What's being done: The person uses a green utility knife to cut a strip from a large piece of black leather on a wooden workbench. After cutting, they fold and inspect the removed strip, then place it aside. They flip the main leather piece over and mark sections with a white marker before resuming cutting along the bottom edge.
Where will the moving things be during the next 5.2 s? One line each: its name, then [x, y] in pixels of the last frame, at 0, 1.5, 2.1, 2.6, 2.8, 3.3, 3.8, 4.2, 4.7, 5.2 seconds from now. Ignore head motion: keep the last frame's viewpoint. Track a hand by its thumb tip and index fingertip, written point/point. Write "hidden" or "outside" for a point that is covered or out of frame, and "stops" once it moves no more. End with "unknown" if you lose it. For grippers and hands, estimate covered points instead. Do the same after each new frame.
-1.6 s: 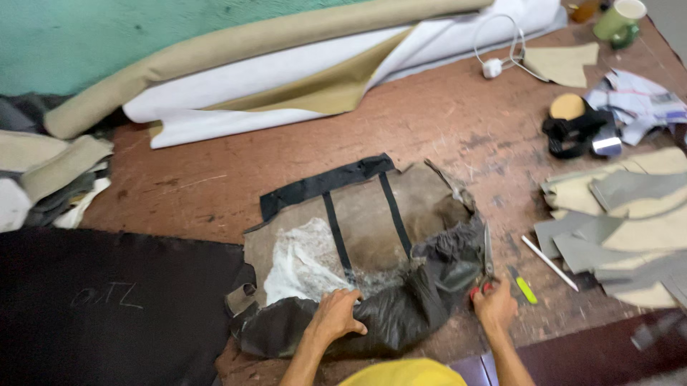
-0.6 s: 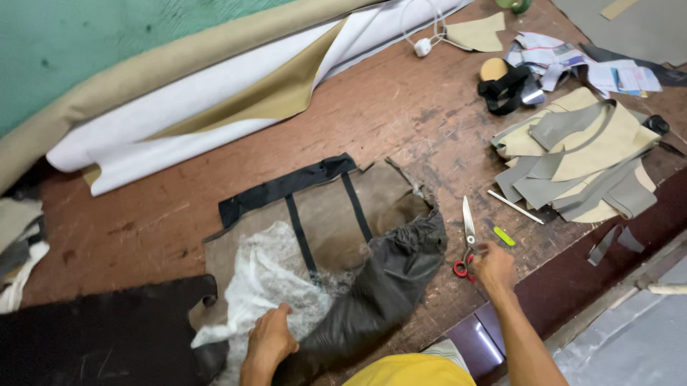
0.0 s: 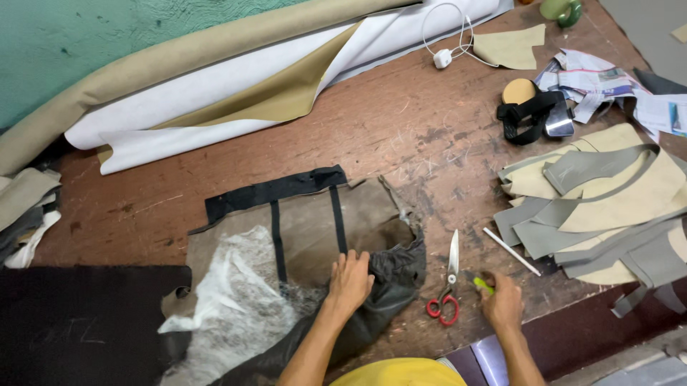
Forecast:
green utility knife: [483, 285] [345, 240] [346, 238] [340, 221] [337, 215] [346, 225] stops
black leather cover with tan backing and white padding: [301, 273] [280, 285] [285, 283] stops
left hand: [372, 278]/[366, 259] [339, 268]/[318, 256] [326, 211]/[318, 209] [321, 210]/[316, 208] [323, 211]/[319, 209] [327, 216]/[326, 216] stops
right hand: [482, 287]/[486, 270] [344, 228]/[340, 222] [347, 224]/[345, 217] [336, 209]/[334, 204] [330, 203]/[327, 199] [336, 214]/[333, 211] stops

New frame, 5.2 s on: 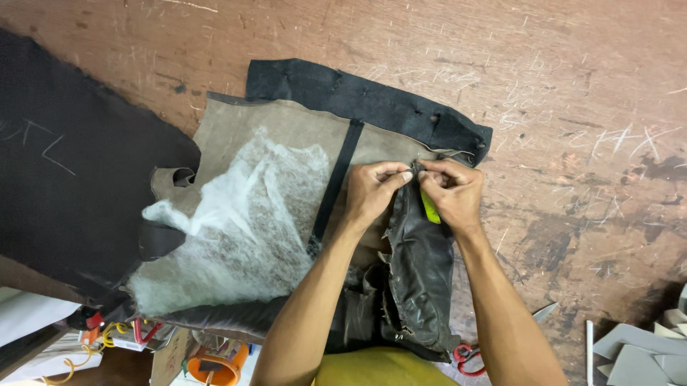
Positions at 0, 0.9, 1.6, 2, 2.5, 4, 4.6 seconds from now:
left hand: [409, 176]/[408, 168] [407, 178]/[407, 169] [408, 177]/[406, 169] [407, 178]/[406, 170] [403, 178]/[403, 170] [397, 188]/[394, 185] [388, 193]/[387, 186]
right hand: [422, 174]/[420, 163] [421, 175]/[420, 163] [421, 176]/[419, 164] [421, 176]/[419, 164] [421, 178]/[418, 165] [419, 185]/[416, 175] [412, 188]/[409, 176]

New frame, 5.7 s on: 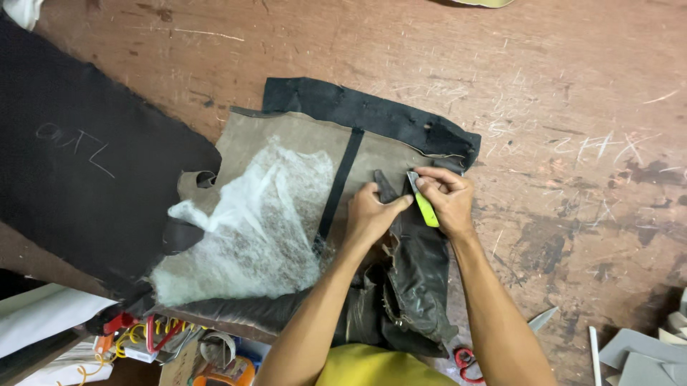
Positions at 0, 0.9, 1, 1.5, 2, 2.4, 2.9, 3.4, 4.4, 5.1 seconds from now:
green utility knife: [424, 203] [415, 227] [413, 225] [411, 231] [408, 232] [408, 217] [436, 193] [419, 206] [402, 231] [400, 236]
left hand: [403, 198]/[387, 194] [392, 203]/[384, 210] [389, 207]/[383, 210] [381, 207]/[376, 213] [377, 211]/[373, 209] [382, 209]/[368, 203] [402, 204]/[378, 184] [365, 249]/[358, 235] [385, 205]/[380, 207] [376, 216]/[374, 213]
right hand: [419, 182]/[418, 171] [405, 205]/[402, 194] [405, 204]/[401, 193] [399, 208]/[395, 200] [398, 209]/[393, 198] [406, 195]/[405, 184] [439, 170]/[440, 160] [422, 183]/[424, 172] [397, 208]/[398, 200] [395, 211]/[396, 202]

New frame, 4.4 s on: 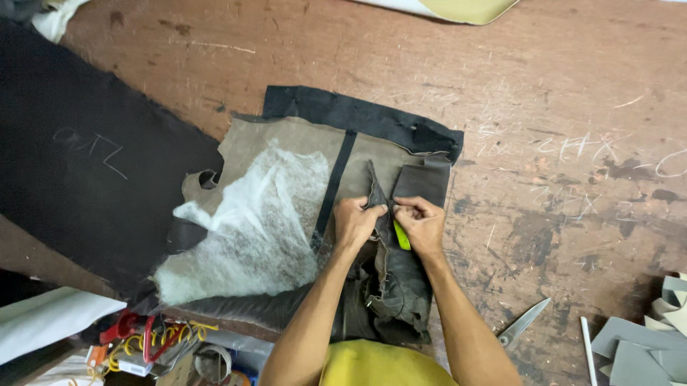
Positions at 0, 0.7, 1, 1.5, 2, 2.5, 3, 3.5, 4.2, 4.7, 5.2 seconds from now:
green utility knife: [400, 231] [399, 235] [397, 234] [400, 239] [402, 240] [392, 230] [384, 236] [387, 250] [390, 242] [401, 244] [373, 236]
left hand: [384, 205]/[379, 207] [376, 214]/[374, 213] [373, 215]/[369, 215] [365, 218]/[362, 220] [354, 220]/[350, 217] [336, 226]/[334, 227] [366, 233]/[359, 225] [363, 236]/[359, 232] [348, 240]/[344, 238] [352, 247]/[344, 239] [352, 210]/[338, 222]
right hand: [395, 208]/[396, 201] [393, 211]/[394, 203] [391, 213]/[391, 205] [390, 218]/[387, 209] [389, 222]/[385, 215] [383, 213]/[381, 204] [381, 216]/[379, 207] [377, 229]/[375, 223] [380, 223]/[378, 216] [393, 223]/[391, 215] [371, 214]/[371, 206]

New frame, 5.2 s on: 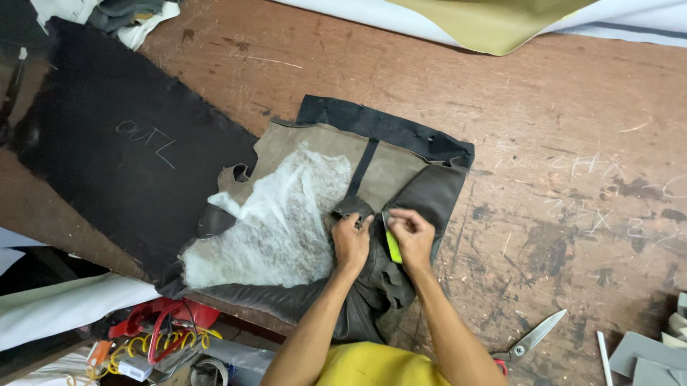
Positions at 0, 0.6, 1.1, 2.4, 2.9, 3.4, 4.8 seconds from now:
green utility knife: [392, 241] [387, 243] [385, 244] [443, 206] [387, 221] [382, 226] [387, 219]
left hand: [374, 213]/[360, 225] [370, 219]/[356, 230] [362, 222]/[357, 233] [375, 204]/[368, 197] [372, 199]/[366, 196] [368, 205]/[364, 200] [356, 225]/[342, 218]
right hand: [391, 220]/[392, 213] [382, 220]/[382, 214] [379, 224]/[378, 217] [448, 187]/[452, 180] [386, 198]/[386, 193] [380, 204]/[380, 200] [385, 198]/[386, 191]

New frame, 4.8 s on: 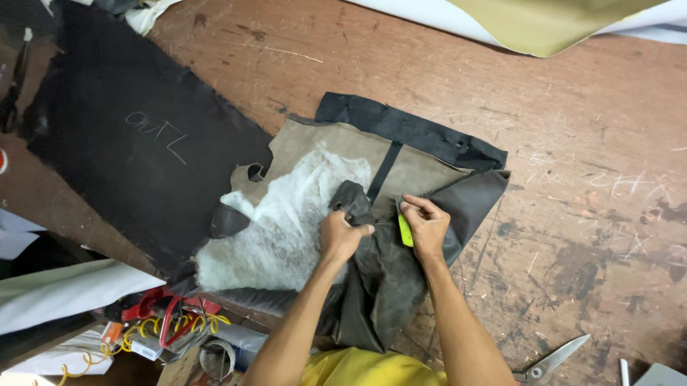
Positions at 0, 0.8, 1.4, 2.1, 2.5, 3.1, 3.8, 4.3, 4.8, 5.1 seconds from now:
green utility knife: [404, 225] [390, 244] [391, 247] [390, 240] [419, 234] [452, 230] [462, 234] [415, 217] [409, 219] [412, 223]
left hand: [372, 230]/[358, 221] [370, 225]/[364, 218] [364, 225]/[359, 219] [370, 234]/[366, 226] [381, 232]/[375, 219] [372, 227]/[366, 213] [415, 197]/[400, 188] [403, 187]/[394, 186] [397, 192]/[391, 195] [395, 191]/[391, 193]
right hand: [403, 204]/[404, 196] [384, 221]/[383, 216] [382, 225]/[381, 221] [384, 219]/[384, 212] [418, 213]/[419, 205] [438, 212]/[432, 184] [456, 211]/[454, 195] [414, 194]/[414, 186] [407, 198]/[408, 191] [407, 202]/[407, 195]

